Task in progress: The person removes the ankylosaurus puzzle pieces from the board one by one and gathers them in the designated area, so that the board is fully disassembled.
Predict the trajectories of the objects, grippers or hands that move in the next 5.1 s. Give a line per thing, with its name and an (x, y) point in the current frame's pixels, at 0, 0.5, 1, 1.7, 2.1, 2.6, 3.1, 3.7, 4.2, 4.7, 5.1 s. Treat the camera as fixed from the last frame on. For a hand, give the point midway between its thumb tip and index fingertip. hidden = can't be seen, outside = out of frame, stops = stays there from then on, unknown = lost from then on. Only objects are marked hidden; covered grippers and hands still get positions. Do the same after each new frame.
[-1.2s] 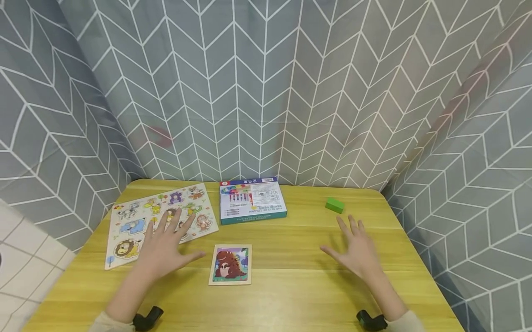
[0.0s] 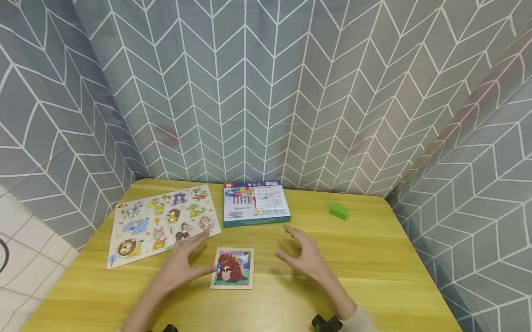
left hand: (209, 250) (213, 267) (220, 266) stops
right hand: (277, 240) (254, 248) (235, 250) (224, 254) stops

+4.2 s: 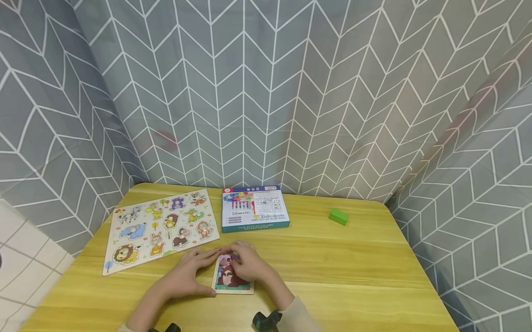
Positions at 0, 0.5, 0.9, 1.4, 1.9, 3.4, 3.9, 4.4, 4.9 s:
pink and brown corner puzzle piece: (225, 261) (226, 260) (227, 260) (226, 261) (226, 260) (231, 252) (274, 242) (274, 248) (274, 249)
right hand: (223, 259) (221, 262) (223, 260) (222, 261) (222, 259) (229, 252) (272, 243) (272, 249) (272, 249)

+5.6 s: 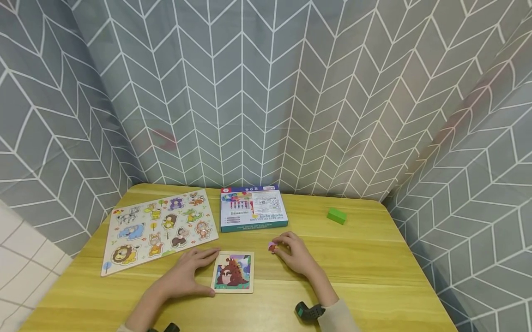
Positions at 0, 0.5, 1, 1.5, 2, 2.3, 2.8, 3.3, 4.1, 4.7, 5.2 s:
right hand: (271, 247) (271, 243) (262, 236) (238, 242) (228, 259) (227, 263) (226, 264) (227, 263) (230, 260) stops

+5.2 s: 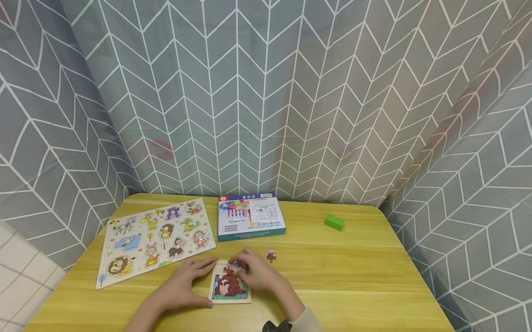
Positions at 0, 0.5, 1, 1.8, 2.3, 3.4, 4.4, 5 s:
purple and brown edge puzzle piece: (234, 268) (233, 269) (234, 270) (240, 258) (275, 251) (290, 256) stops
right hand: (230, 270) (229, 271) (229, 273) (237, 260) (273, 253) (289, 258) stops

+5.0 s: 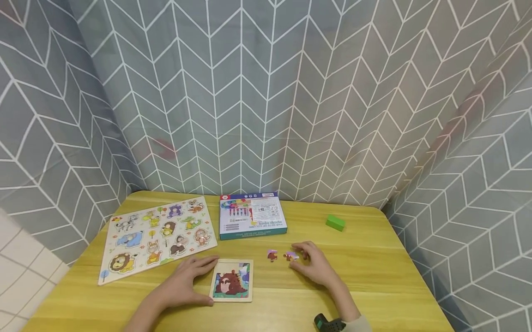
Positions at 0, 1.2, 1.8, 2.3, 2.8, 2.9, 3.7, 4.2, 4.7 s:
right hand: (288, 255) (240, 255) (234, 277) (235, 276) (235, 275) (235, 273) (239, 272) stops

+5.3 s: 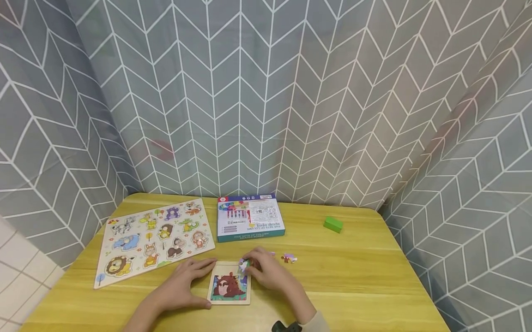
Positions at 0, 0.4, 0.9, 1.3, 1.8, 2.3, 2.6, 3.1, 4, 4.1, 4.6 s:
blue and white corner puzzle piece: (244, 267) (264, 252) (307, 255) stops
right hand: (240, 266) (260, 253) (304, 255) (305, 260) (306, 259) (306, 259) (306, 259) (305, 258) (263, 253) (256, 254) (228, 265)

